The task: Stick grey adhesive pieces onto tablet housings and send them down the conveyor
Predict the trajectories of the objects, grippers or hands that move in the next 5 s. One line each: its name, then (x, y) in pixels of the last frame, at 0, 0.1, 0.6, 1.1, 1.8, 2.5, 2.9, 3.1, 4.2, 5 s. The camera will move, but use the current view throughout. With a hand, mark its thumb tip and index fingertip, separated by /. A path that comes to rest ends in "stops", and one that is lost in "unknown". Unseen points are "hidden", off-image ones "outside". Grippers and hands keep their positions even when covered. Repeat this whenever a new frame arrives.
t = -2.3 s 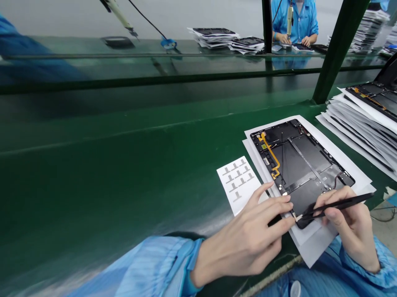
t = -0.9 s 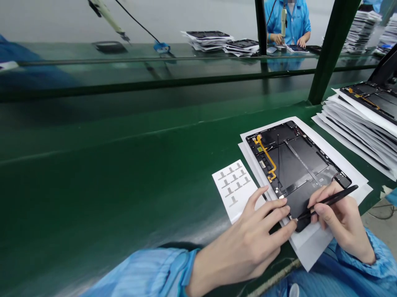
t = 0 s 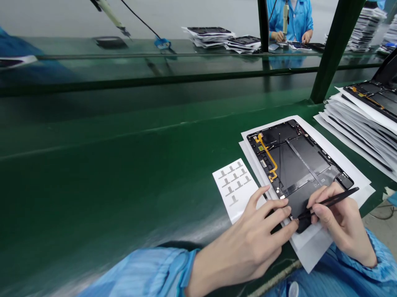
black tweezers: (330, 201) (332, 198) (347, 187) (343, 187) (341, 189) (341, 190) (339, 190) (339, 190) (360, 191) (355, 195)
black tablet housing on white paper: (298, 170) (298, 170) (298, 170) (298, 170) (298, 170) (297, 174) (296, 175) (297, 174) (297, 178) (116, 110)
left hand: (283, 236)/(297, 228) (283, 235)/(298, 227) (282, 233)/(299, 226) (280, 227)/(299, 222) (266, 195)/(283, 183) (254, 133)/(250, 136) (252, 131)/(250, 134) (257, 126)/(254, 128) (272, 120)/(268, 125) (132, 93)/(123, 92)
right hand: (314, 204)/(314, 211) (318, 199)/(319, 207) (331, 186)/(331, 194) (331, 183)/(328, 190) (334, 185)/(328, 193) (332, 186)/(329, 194) (331, 186)/(328, 194) (333, 186)/(328, 193) (353, 185)/(349, 194) (361, 185)/(359, 196)

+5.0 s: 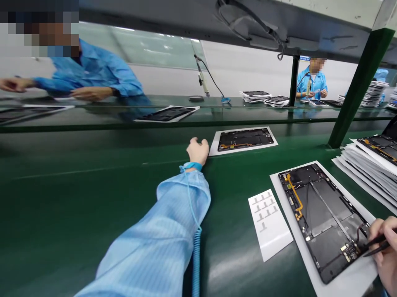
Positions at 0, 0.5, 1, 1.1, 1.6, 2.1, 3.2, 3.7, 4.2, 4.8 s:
black tweezers: (380, 240) (376, 231) (275, 196) (274, 201) (278, 196) (277, 200) (275, 193) (280, 195) (283, 194) (281, 190)
grey T-shaped adhesive piece: (263, 227) hidden hidden hidden hidden hidden hidden hidden hidden (267, 215)
left hand: (210, 135)/(205, 134) (268, 226)/(273, 200) (281, 246)/(277, 200) (281, 245)/(277, 201) (282, 240)/(279, 199) (282, 240)/(279, 199) unknown
right hand: (384, 228)/(385, 243) (369, 225)/(369, 236) (262, 194)/(271, 198) (263, 198)/(271, 202) (268, 201)/(272, 206) (268, 203)/(272, 204) (265, 195)/(276, 209) (272, 191)/(281, 200) (275, 192)/(281, 195) (272, 186)/(281, 191)

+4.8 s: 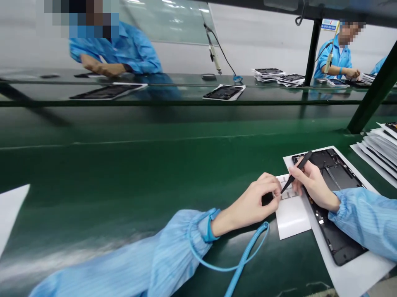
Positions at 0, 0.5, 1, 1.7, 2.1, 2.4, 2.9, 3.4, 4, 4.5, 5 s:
black tweezers: (297, 172) (296, 172) (367, 203) (369, 227) (369, 227) (370, 227) (380, 233) (374, 236) (375, 237) (380, 248) (377, 245)
grey T-shaped adhesive piece: (281, 194) (281, 194) (336, 227) (336, 242) (336, 243) (336, 243) (337, 242) (335, 241) (340, 244) stops
left hand: (280, 195)/(278, 204) (281, 193)/(279, 202) (298, 220)/(308, 220) (324, 261)/(333, 265) (327, 261)/(334, 265) (324, 258)/(337, 257) (325, 259)/(340, 257) (324, 259)/(339, 259) (317, 243)/(334, 242) (320, 244)/(337, 245) (320, 249)/(337, 249)
right hand: (287, 167)/(295, 173) (288, 167)/(295, 174) (352, 191)/(359, 204) (355, 215)/(364, 233) (355, 214)/(364, 233) (354, 215)/(363, 234) (359, 224)/(364, 237) (349, 230)/(355, 244) (353, 226)/(362, 249) (354, 237)/(359, 249) (355, 240)/(358, 249)

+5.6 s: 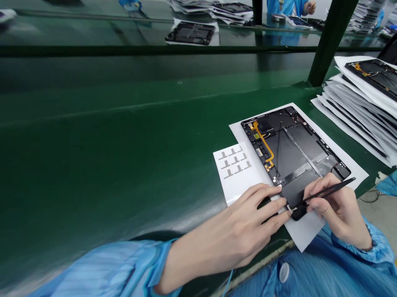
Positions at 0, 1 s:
right hand: (308, 199)/(311, 201) (316, 188)/(316, 193)

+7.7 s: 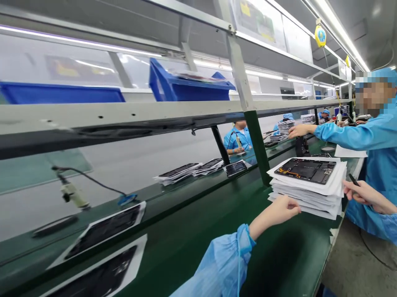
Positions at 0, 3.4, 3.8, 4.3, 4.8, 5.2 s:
black tweezers: (354, 181) outside outside stops
right hand: (336, 179)/(344, 193) outside outside outside outside outside

